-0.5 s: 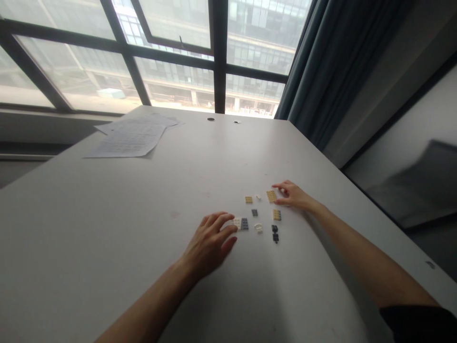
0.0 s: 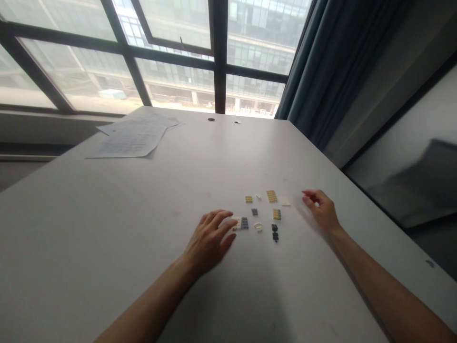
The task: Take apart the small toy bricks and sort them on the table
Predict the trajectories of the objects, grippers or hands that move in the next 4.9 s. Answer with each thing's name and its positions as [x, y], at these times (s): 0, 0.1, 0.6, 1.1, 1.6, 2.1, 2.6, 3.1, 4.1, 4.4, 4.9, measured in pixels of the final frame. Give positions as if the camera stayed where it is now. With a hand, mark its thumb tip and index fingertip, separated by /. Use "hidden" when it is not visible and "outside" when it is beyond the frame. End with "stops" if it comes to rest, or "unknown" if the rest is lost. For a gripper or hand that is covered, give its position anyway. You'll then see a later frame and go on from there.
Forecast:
bunch of small toy bricks: [261, 212] [261, 212] [261, 212] [261, 212] [261, 212] [261, 212] [261, 212] [261, 208] [172, 236] [175, 236] [137, 243]
left hand: [233, 232]/[238, 223] [229, 227]/[232, 213] [187, 205]/[181, 196] unknown
right hand: [304, 197]/[303, 192] [320, 195]/[320, 194] [324, 196]/[322, 198] [424, 242]/[374, 188] outside/[234, 299] [266, 304]/[258, 292] [266, 241]/[274, 205] [259, 212]/[258, 192] [204, 260]/[206, 220] [179, 259]/[188, 212] [138, 243]/[146, 206]

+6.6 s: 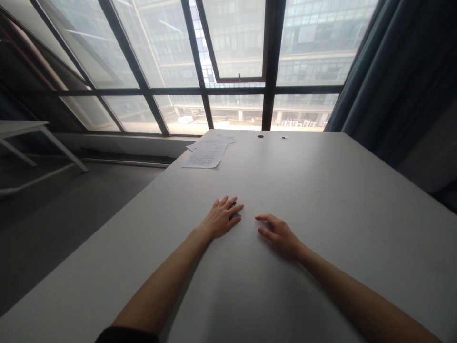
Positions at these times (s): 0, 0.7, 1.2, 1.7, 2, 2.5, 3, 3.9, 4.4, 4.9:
bunch of small toy bricks: hidden [233, 210] [233, 210] [233, 210] [233, 210] [236, 208] [272, 218] [284, 212] [289, 210] [289, 210]
left hand: [240, 218]/[244, 206] [216, 211]/[218, 201] [270, 330]/[278, 253] [271, 331]/[278, 262] [249, 250]/[253, 242] [238, 220]/[230, 196] [272, 226]/[270, 205] [275, 231]/[272, 207] [268, 209]/[267, 202] [266, 207]/[266, 204]
right hand: [260, 229]/[255, 220] [342, 269]/[334, 268] outside/[310, 270] outside/[299, 273] [307, 297]/[297, 275] [235, 228]/[240, 196] [266, 235]/[267, 208] [282, 222]/[285, 203] [288, 220]/[289, 205] [272, 240]/[264, 229]

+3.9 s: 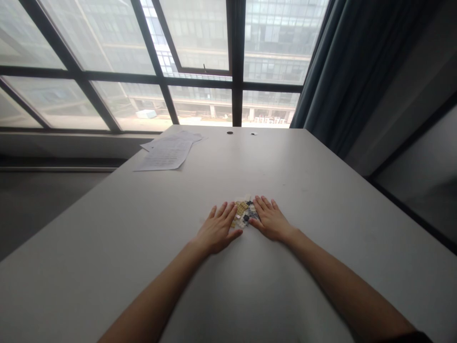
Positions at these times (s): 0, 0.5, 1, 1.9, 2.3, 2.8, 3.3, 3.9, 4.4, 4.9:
long wide tan toy plate: hidden hidden hidden [221, 203] [228, 223] [240, 241] [239, 243] [242, 244] [240, 251] [234, 246]
left hand: [242, 231]/[239, 207] [235, 209]/[234, 202] [233, 208]/[233, 205] [220, 206]/[214, 207] [225, 227]/[220, 227] [236, 245]/[235, 234] [235, 243]/[235, 239] [236, 248]/[240, 243] [237, 249]/[238, 248] [232, 240]/[232, 238]
right hand: [249, 221]/[253, 201] [254, 218]/[255, 202] [237, 242]/[230, 231] [224, 246]/[222, 220] [242, 224]/[239, 214] [247, 240]/[246, 238] [243, 256]/[242, 253] [249, 245]/[249, 239] [250, 259]/[244, 260] [240, 262]/[240, 257]

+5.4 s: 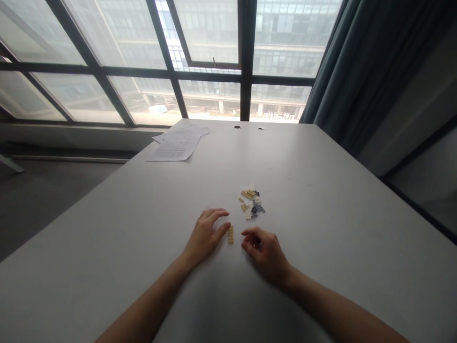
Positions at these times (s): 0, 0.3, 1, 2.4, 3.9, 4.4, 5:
long narrow tan toy plate: hidden hidden hidden [235, 214] [235, 232] [240, 234] [235, 236]
left hand: [228, 224]/[229, 217] [231, 245]/[230, 222] [229, 243]/[231, 226] [231, 229]/[230, 211] [236, 223]/[234, 219] [233, 224]/[231, 219] [231, 246]/[232, 226]
right hand: [245, 243]/[242, 235] [256, 220]/[256, 208] [253, 196]/[241, 191] [239, 221]/[231, 209] [237, 242]/[238, 241] [244, 243]/[239, 224] [237, 245]/[234, 226]

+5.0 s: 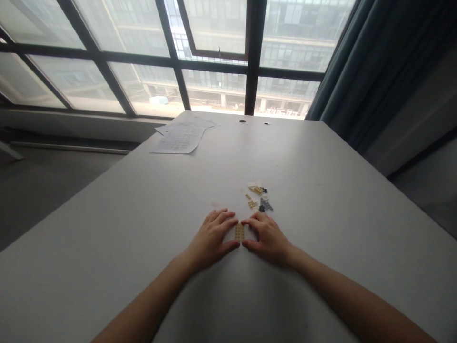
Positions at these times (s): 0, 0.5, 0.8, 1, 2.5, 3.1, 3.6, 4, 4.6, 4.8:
long wide tan toy plate: [238, 232] [221, 205] [220, 207] [237, 238] [243, 236] stops
long narrow tan toy plate: [243, 232] [262, 206] [263, 208] [248, 234] stops
short narrow tan toy brick: [248, 196] [248, 196] [248, 196] [248, 196] [248, 196] [250, 197] [261, 233] [263, 233] [263, 233] [263, 237]
left hand: [238, 242]/[239, 222] [215, 207]/[230, 206] [210, 204]/[230, 208] [238, 246]/[239, 227] [241, 220]/[243, 210] [246, 201]/[249, 202] [257, 234]/[254, 234] [259, 237]/[257, 236] stops
right hand: [245, 242]/[241, 223] [265, 210]/[254, 208] [272, 204]/[253, 210] [248, 242]/[245, 227] [278, 231]/[274, 224] [279, 227]/[275, 221] [261, 235]/[261, 231] [266, 238]/[263, 239] [264, 239]/[264, 237] [260, 244]/[264, 241]

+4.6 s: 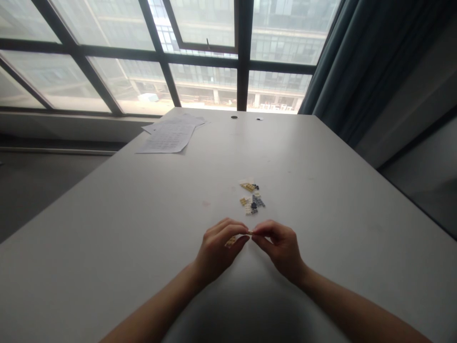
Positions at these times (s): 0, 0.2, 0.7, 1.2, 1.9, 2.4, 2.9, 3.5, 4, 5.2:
small squarish tan toy brick: [243, 201] [243, 201] [243, 201] [243, 201] [243, 201] [243, 201] [243, 201] [243, 201] [243, 201] [248, 229]
left hand: [247, 237]/[250, 236] [248, 236]/[249, 235] [247, 236]/[250, 233] [248, 235]/[248, 237] [242, 231]/[246, 230] [237, 241]/[237, 220] [235, 252]/[235, 227] [235, 246]/[235, 227] [236, 251]/[237, 222] [246, 236]/[248, 231]
right hand: [253, 238]/[254, 236] [250, 243]/[254, 240] [251, 242]/[256, 233] [254, 242]/[257, 238] [255, 238]/[254, 236] [253, 242]/[249, 230] [252, 238]/[246, 232] [248, 239]/[245, 230] [247, 205]/[244, 197] [251, 228]/[250, 224]

